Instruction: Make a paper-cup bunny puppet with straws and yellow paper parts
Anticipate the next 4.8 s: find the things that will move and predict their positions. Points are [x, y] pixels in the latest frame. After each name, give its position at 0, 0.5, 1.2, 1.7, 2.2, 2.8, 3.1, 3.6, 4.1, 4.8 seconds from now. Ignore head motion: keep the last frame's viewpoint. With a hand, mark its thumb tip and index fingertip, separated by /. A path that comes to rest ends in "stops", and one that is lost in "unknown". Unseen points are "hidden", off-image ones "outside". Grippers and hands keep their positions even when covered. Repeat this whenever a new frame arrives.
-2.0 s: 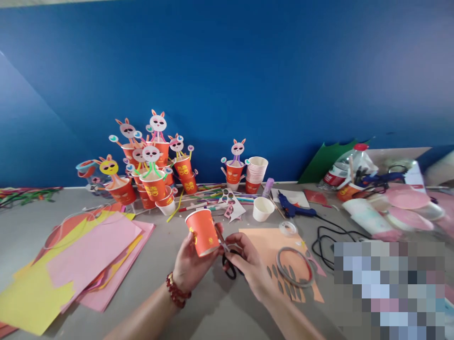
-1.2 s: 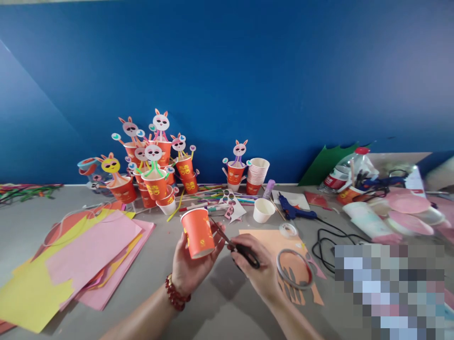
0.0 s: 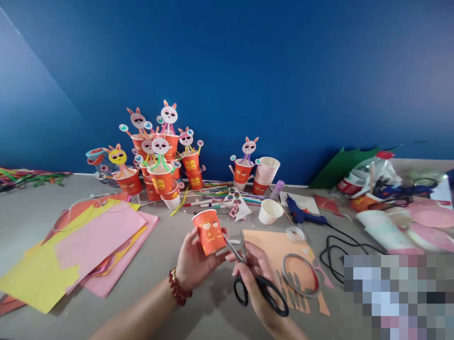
black-handled scissors: [250, 276] [247, 282] [243, 291] [239, 290] [239, 286] [240, 286] [238, 284] [237, 282] [234, 273] [239, 269]
left hand: [202, 227]/[219, 226] [201, 230]/[215, 227] [201, 226]/[220, 231] [203, 227]/[223, 235] [205, 227]/[223, 235] [205, 229]/[223, 236] [204, 228]/[221, 234] [208, 230]/[222, 237] [202, 229]/[218, 233] [214, 236]/[219, 238]

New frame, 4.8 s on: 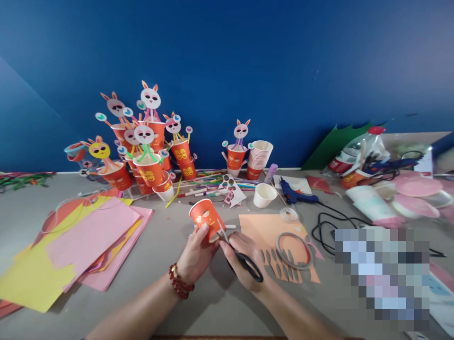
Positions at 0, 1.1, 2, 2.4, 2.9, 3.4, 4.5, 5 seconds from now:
black-handled scissors: [235, 252] [244, 246] [244, 252] [243, 256] [243, 252] [239, 261] [239, 259] [241, 257]
right hand: [224, 242]/[224, 254] [234, 235]/[228, 252] [231, 239]/[227, 257] [229, 242]/[225, 257] [230, 239]/[224, 258] [226, 244]/[223, 255] [225, 244]/[223, 254] [228, 242]/[223, 259]

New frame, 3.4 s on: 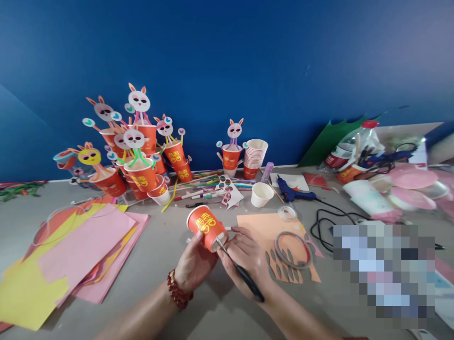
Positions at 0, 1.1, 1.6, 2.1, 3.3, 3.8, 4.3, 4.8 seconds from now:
left hand: [204, 229]/[217, 224] [200, 229]/[217, 222] [206, 233]/[217, 228] [196, 230]/[213, 218] [207, 232]/[216, 222] [200, 228]/[206, 221] [202, 228]/[208, 218] [205, 226]/[215, 225]
right hand: [223, 249]/[221, 260] [222, 249]/[220, 259] [225, 247]/[220, 264] [221, 249]/[219, 261] [224, 245]/[220, 260] [231, 247]/[228, 272] [227, 241]/[221, 264] [225, 247]/[224, 264]

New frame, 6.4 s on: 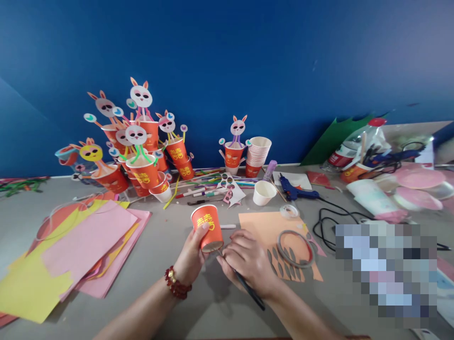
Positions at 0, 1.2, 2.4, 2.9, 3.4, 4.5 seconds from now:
black-handled scissors: [241, 280] [247, 248] stops
left hand: [209, 222]/[212, 230] [207, 223]/[229, 227] stops
right hand: [222, 253]/[225, 267] [226, 241]/[233, 243] [226, 239]/[234, 241] [225, 241]/[232, 241] [226, 242]/[229, 238] [228, 243]/[234, 243]

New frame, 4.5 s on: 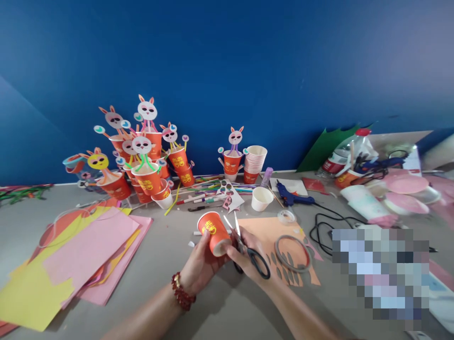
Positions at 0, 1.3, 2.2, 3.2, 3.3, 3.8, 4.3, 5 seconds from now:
red paper cup with gold print: [215, 233] [218, 242] [177, 226] stops
black-handled scissors: [244, 248] [249, 248] [251, 250] [252, 254] stops
white straw: hidden hidden hidden hidden hidden hidden [193, 251] [231, 243]
left hand: [210, 228]/[226, 233] [224, 261]/[210, 224] [183, 235]/[170, 216] [227, 269]/[229, 269] [225, 273]/[228, 273] [224, 273]/[227, 275] [201, 234]/[223, 259] [220, 256]/[223, 269]
right hand: [227, 246]/[233, 247] [256, 240]/[250, 238] [246, 234]/[246, 239] [239, 231]/[237, 234] [231, 223]/[228, 221] [211, 197]/[213, 193] [218, 251]/[216, 252] [242, 231]/[239, 236]

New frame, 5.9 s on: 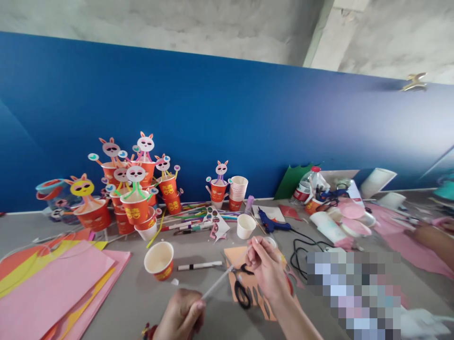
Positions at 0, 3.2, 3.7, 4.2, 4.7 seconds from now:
white straw: [219, 281] [217, 289] [194, 273] [198, 286] [203, 296]
green straws: hidden hidden [206, 296] [209, 297] [212, 316]
left hand: [202, 299]/[198, 333] [211, 305]/[211, 303] [199, 276]/[205, 286] [212, 277]/[208, 288] [219, 292]/[213, 304]
right hand: [254, 239]/[252, 246] [185, 215]/[186, 212] [211, 318]/[196, 321] [227, 292]/[220, 287] [222, 275]/[219, 282]

